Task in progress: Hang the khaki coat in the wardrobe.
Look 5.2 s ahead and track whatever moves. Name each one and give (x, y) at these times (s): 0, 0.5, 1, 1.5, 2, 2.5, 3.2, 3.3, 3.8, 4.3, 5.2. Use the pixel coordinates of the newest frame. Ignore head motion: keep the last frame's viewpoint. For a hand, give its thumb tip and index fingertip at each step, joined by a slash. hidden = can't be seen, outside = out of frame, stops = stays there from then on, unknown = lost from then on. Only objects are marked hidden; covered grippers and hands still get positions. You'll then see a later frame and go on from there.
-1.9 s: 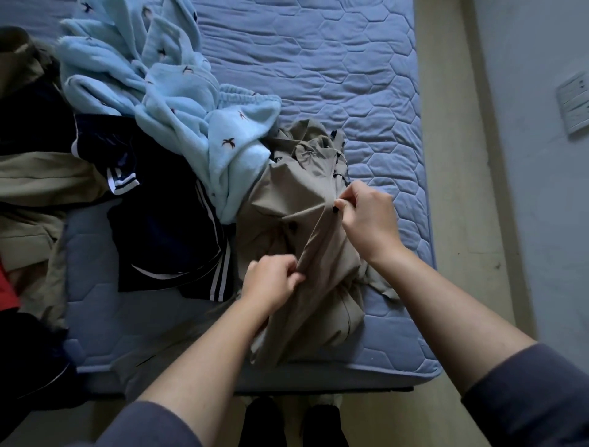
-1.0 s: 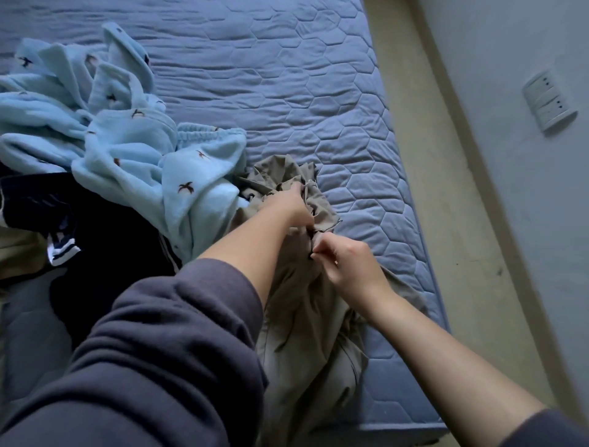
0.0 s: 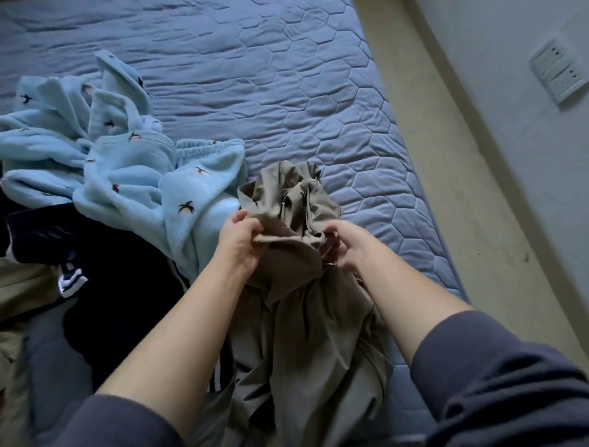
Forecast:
khaki zip-up coat: (304, 309) (258, 382) hidden hidden hidden hidden hidden hidden hidden hidden hidden
left hand: (263, 234)/(258, 216) (28, 110)/(123, 136) unknown
right hand: (320, 234)/(324, 233) (387, 124)/(408, 116) unknown

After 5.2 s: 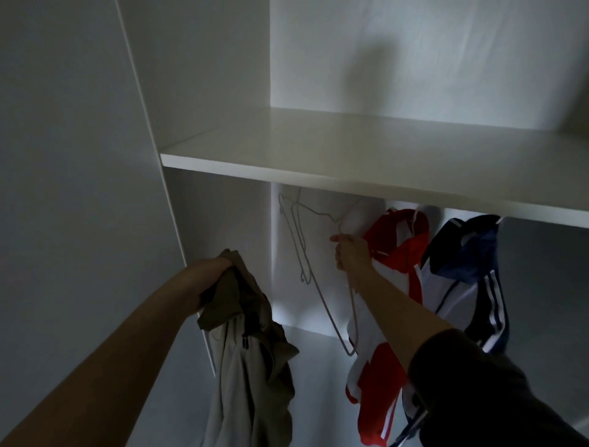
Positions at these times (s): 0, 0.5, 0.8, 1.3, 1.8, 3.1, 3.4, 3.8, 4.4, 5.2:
khaki zip-up coat: (248, 350) (246, 440) outside outside outside outside outside outside outside outside
pale pink wire hanger: (327, 263) (373, 358) outside outside outside (506, 398) (558, 395) (588, 344) (487, 395) (500, 379)
left hand: (235, 262)/(236, 274) (263, 298)/(259, 310) (272, 336)/(262, 353) (321, 360)/(306, 363) outside/(467, 443) (437, 355)/(414, 339) (446, 347)/(425, 341) (436, 333)/(426, 340) (390, 399)/(401, 357) (380, 365)/(379, 388)
right hand: (341, 243)/(331, 241) (389, 338)/(395, 372) outside outside outside outside outside outside outside outside

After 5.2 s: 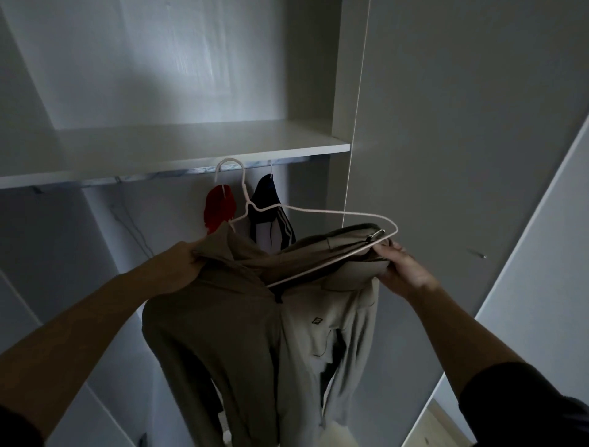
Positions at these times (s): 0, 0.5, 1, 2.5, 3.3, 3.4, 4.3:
khaki zip-up coat: (267, 336) (262, 331) (246, 341) (268, 350) (250, 316) (237, 310) (208, 261)
pale pink wire hanger: (262, 235) (250, 233) (241, 253) (277, 250) (230, 240) (221, 236) (199, 193)
left hand: (204, 254)/(207, 265) (205, 234)/(207, 220) (209, 245)/(217, 232) (205, 258)/(201, 252) (218, 310)/(219, 315) (205, 301)/(207, 306) (173, 252)/(175, 255)
right hand: (371, 248)/(359, 237) (361, 243)/(347, 246) (361, 261)/(351, 254) (265, 224)/(283, 244) (226, 228)/(229, 243) (220, 223)/(221, 238) (199, 186)/(201, 193)

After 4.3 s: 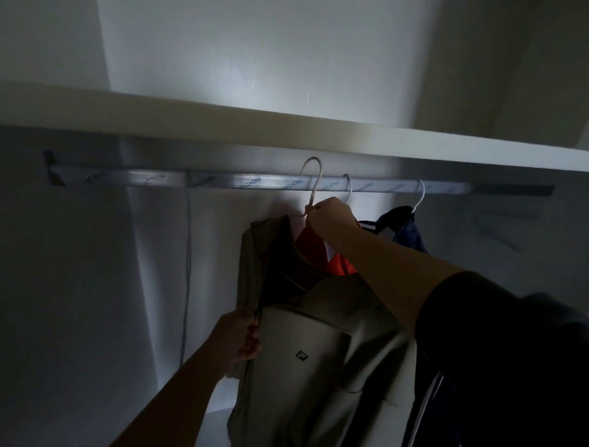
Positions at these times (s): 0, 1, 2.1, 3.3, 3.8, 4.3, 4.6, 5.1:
khaki zip-up coat: (318, 350) (293, 361) (286, 378) (307, 340) (302, 320) (314, 335) (320, 343) (312, 358)
pale pink wire hanger: (311, 221) (302, 232) stops
left hand: (253, 320)/(260, 328) (246, 329)/(245, 341) (266, 335)/(258, 344) (278, 236)/(277, 255) unknown
right hand: (312, 209)/(310, 222) (275, 331)/(269, 317) (256, 323)/(263, 324) (299, 256)/(300, 251) (302, 230)/(296, 238) (324, 277)/(324, 271) (333, 273)/(337, 275) (328, 283)/(328, 284)

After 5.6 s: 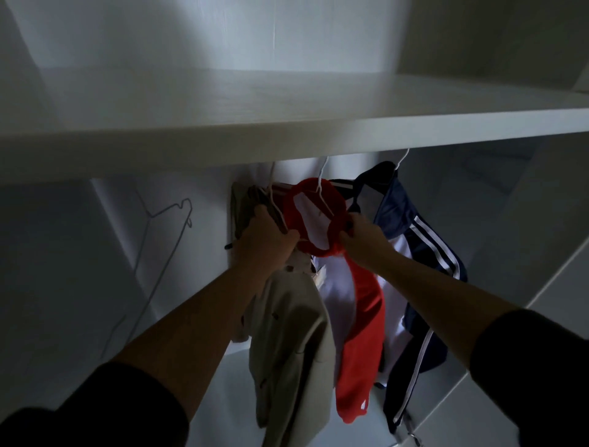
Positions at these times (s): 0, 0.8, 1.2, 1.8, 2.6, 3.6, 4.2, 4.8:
khaki zip-up coat: (285, 327) (308, 333) (353, 335) (353, 335) hidden hidden hidden hidden
pale pink wire hanger: (273, 203) (278, 203) (334, 233) hidden hidden hidden hidden hidden
red and white track jacket: (348, 295) (356, 306) (429, 318) (429, 318) hidden hidden hidden hidden
left hand: (294, 228)/(268, 211) (293, 228)/(273, 213) (480, 379)/(463, 339) unknown
right hand: (340, 229)/(342, 222) (357, 236)/(358, 233) (570, 408)/(545, 380) unknown

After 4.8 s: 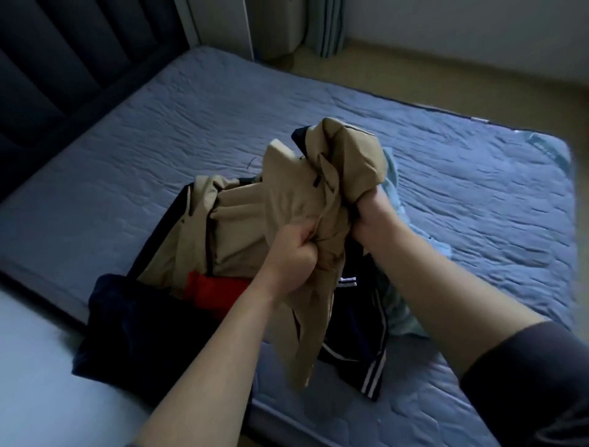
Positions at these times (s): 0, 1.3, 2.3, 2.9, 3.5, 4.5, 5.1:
tan and black jacket: (294, 217) (385, 299) (416, 315) hidden hidden hidden outside
left hand: (311, 249)/(336, 240) (339, 297)/(334, 286) (354, 276)/(357, 282) unknown
right hand: (351, 164)/(333, 166) (498, 355)/(509, 354) (508, 319)/(500, 321) unknown

